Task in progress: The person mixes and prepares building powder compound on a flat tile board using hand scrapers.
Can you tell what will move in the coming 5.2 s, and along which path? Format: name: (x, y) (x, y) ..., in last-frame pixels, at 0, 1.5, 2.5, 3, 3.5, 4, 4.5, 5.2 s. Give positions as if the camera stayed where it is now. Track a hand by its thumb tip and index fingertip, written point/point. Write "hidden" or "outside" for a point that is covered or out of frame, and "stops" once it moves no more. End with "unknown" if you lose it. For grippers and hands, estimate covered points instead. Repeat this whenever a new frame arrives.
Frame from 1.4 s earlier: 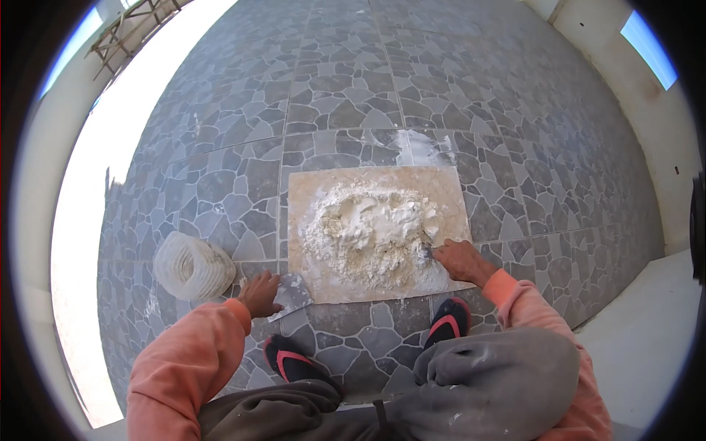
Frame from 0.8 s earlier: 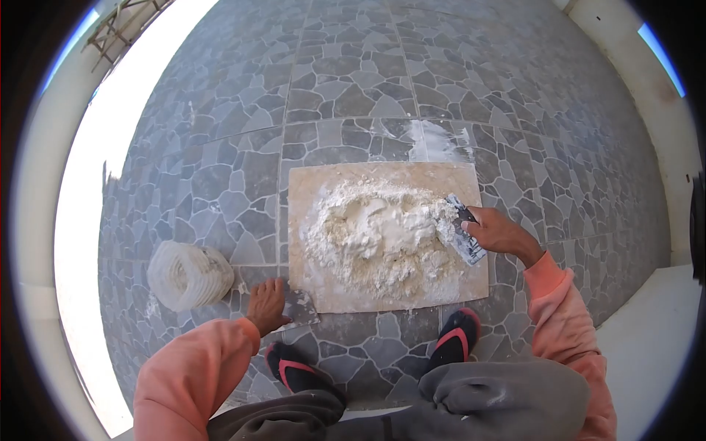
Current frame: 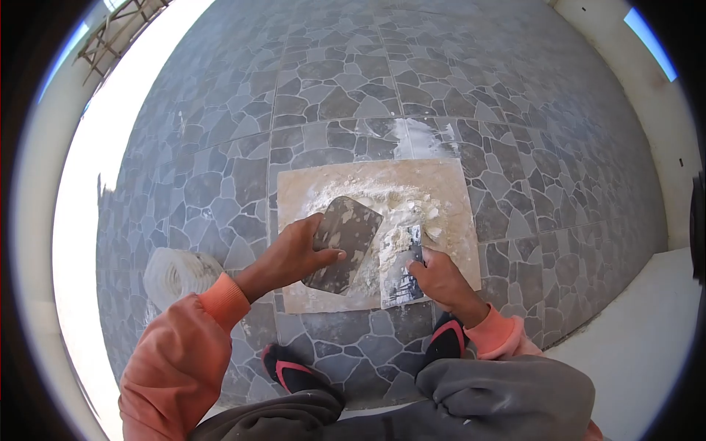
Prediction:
plain gray metal scraper plate: (343, 245) (352, 215) (340, 264) (290, 239) (278, 195) (271, 195) (289, 195) (300, 194)
shiny scraper with black grip: (402, 266) (440, 198) (372, 244) (362, 201) (355, 195) (328, 197) (382, 193) (383, 191)
left hand: (340, 255)/(327, 238) (344, 234)/(337, 227) (315, 278)/(325, 269) (292, 241)/(285, 237) (272, 209)/(260, 209) (265, 207)/(254, 207) (282, 207)/(273, 204) (294, 207)/(284, 202)
right hand: (408, 264)/(405, 265) (447, 195)/(450, 201) (393, 246)/(373, 244) (389, 197)/(377, 197) (371, 185)/(369, 186) (345, 184)/(343, 185) (405, 186)/(400, 185) (395, 180)/(396, 179)

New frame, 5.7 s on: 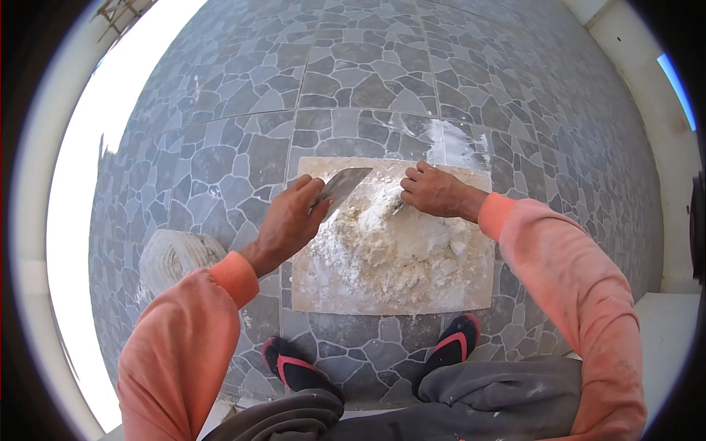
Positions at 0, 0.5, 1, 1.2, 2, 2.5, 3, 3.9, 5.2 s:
plain gray metal scraper plate: (340, 189) (338, 184) (342, 176) (343, 177) (368, 196) (370, 198) (343, 186) (340, 198) (361, 212)
shiny scraper with black grip: (398, 206) (390, 209) (390, 199) (401, 194) (376, 219) (377, 215) (401, 191) (398, 182) (454, 233)
left hand: (331, 201)/(320, 194) (329, 196)/(318, 191) (331, 187)/(326, 181) (331, 188)/(327, 182) (355, 205)/(344, 208) (360, 204)/(349, 208) (336, 193)/(327, 196) (334, 201)/(321, 204) (354, 216)/(342, 220)
right hand: (413, 198)/(417, 196) (400, 200)/(404, 198) (408, 197)/(407, 192) (422, 194)/(422, 190) (393, 227)/(399, 223) (394, 221)/(400, 219) (415, 196)/(417, 187) (416, 182)/(411, 173) (463, 226)/(461, 218)

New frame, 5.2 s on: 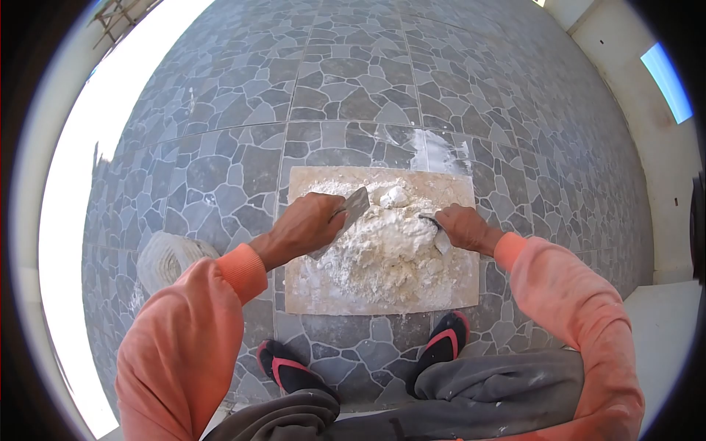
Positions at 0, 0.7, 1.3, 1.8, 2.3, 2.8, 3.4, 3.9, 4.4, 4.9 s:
plain gray metal scraper plate: (350, 212) (348, 214) (384, 213) (365, 217) (339, 209) (328, 212) (315, 223) (319, 226) (323, 224) (329, 234)
shiny scraper with black grip: (438, 233) (454, 221) (435, 233) (443, 244) (444, 246) (405, 242) (355, 257) (415, 248) (376, 223) (408, 241)
left hand: (344, 215)/(333, 219) (343, 217)/(333, 218) (381, 213)/(365, 214) (366, 213)/(349, 217) (339, 200)/(326, 203) (327, 203)/(312, 209) (315, 216)/(301, 220) (317, 223)/(305, 226) (320, 219)/(309, 222) (327, 228)/(315, 230)
right hand: (446, 226)/(444, 218) (455, 214)/(461, 208) (443, 240)/(445, 233) (446, 243)/(452, 238) (447, 238)/(452, 233) (403, 233)/(407, 229) (377, 268)/(372, 259) (436, 249)/(426, 245) (403, 222)/(386, 218) (430, 231)/(416, 233)

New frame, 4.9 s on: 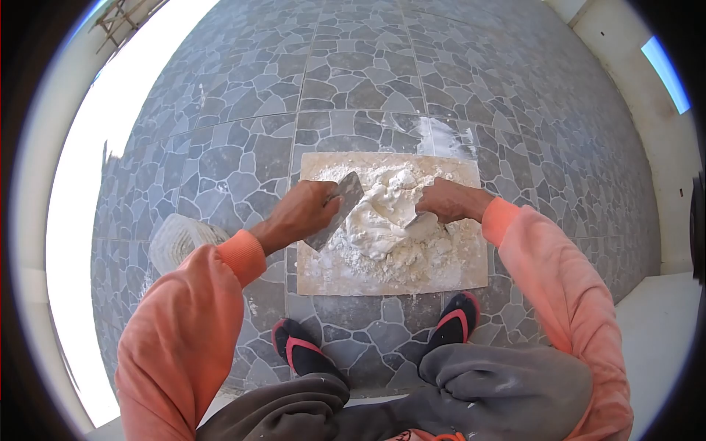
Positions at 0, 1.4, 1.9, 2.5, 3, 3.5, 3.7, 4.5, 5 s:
plain gray metal scraper plate: (341, 206) (443, 199) (403, 189) (371, 175) (373, 188) (373, 191) (377, 194) (368, 191) (359, 190)
shiny scraper with black grip: (417, 219) (467, 235) (475, 242) (400, 198) (413, 218) (427, 228) (421, 234) (416, 198) hidden
left hand: (339, 200)/(328, 204) (438, 211)/(428, 211) (403, 184)/(392, 174) (368, 167)/(356, 163) (370, 181)/(358, 182) (371, 183)/(360, 179) (376, 186)/(363, 185) (365, 184)/(354, 184) (356, 182)/(347, 181)
right hand: (438, 209)/(425, 211) (480, 235)/(476, 233) (488, 244)/(486, 239) (426, 198)/(404, 191) (432, 207)/(418, 210) (445, 239)/(439, 229) (429, 250)/(430, 237) (434, 208)/(425, 199) (433, 218)/(429, 217)

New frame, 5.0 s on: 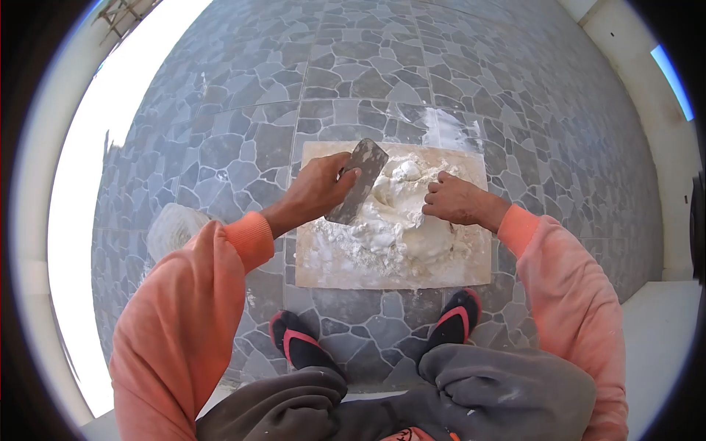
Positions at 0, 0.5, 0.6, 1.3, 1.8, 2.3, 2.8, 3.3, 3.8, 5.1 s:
plain gray metal scraper plate: (360, 180) (360, 182) (360, 183) (389, 186) (489, 193) (472, 170) (488, 187) (472, 173) (486, 174) (446, 194)
shiny scraper with black grip: hidden hidden hidden (485, 213) (484, 221) (496, 215) (489, 187) (484, 208) (476, 216) (487, 230)
left hand: (357, 171)/(347, 171) (358, 173)/(347, 171) (357, 174)/(346, 172) (390, 178)/(378, 179) (484, 205)/(475, 203) (468, 182)/(457, 179) (483, 203)/(473, 202) (468, 184)/(457, 181) (480, 185)/(471, 181) (425, 198)/(438, 195)
right hand: (437, 211)/(433, 210) (431, 207)/(433, 208) (439, 203)/(442, 204) (494, 221)/(490, 213) (487, 208)/(481, 210) (506, 212)/(501, 211) (493, 191)/(491, 196) (497, 209)/(495, 213) (485, 210)/(486, 216) (511, 252)/(506, 236)

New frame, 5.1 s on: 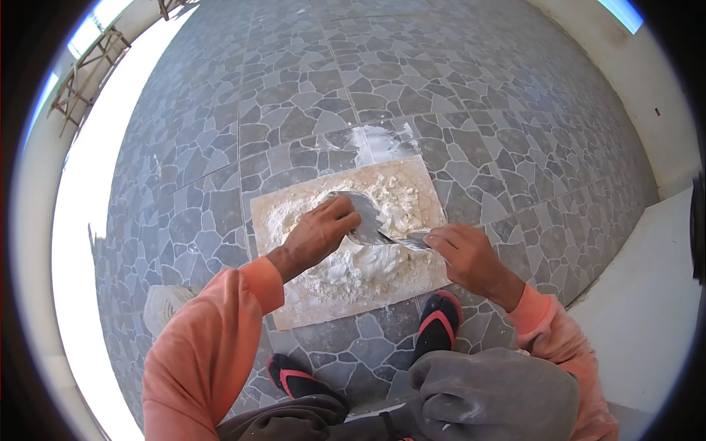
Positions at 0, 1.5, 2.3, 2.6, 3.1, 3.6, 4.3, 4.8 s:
plain gray metal scraper plate: (362, 218) (398, 196) (362, 202) (365, 208) (316, 194) (283, 199) (251, 219) (265, 213)
shiny scraper with black grip: (411, 240) (412, 197) (426, 213) (416, 220) (385, 213) (371, 213) (375, 209) (371, 218)
left hand: (344, 228)/(353, 223) (373, 199)/(377, 198) (339, 211)/(354, 201) (341, 216)/(357, 206) (304, 206)/(309, 197) (270, 211)/(271, 207) (243, 231)/(236, 234) (255, 223)/(248, 226)
right hand: (446, 253)/(432, 241) (421, 208)/(424, 204) (448, 219)/(446, 209) (434, 224)/(423, 215) (400, 215)/(400, 203) (395, 205)/(378, 198) (379, 186)/(370, 188) (379, 199)/(379, 191)

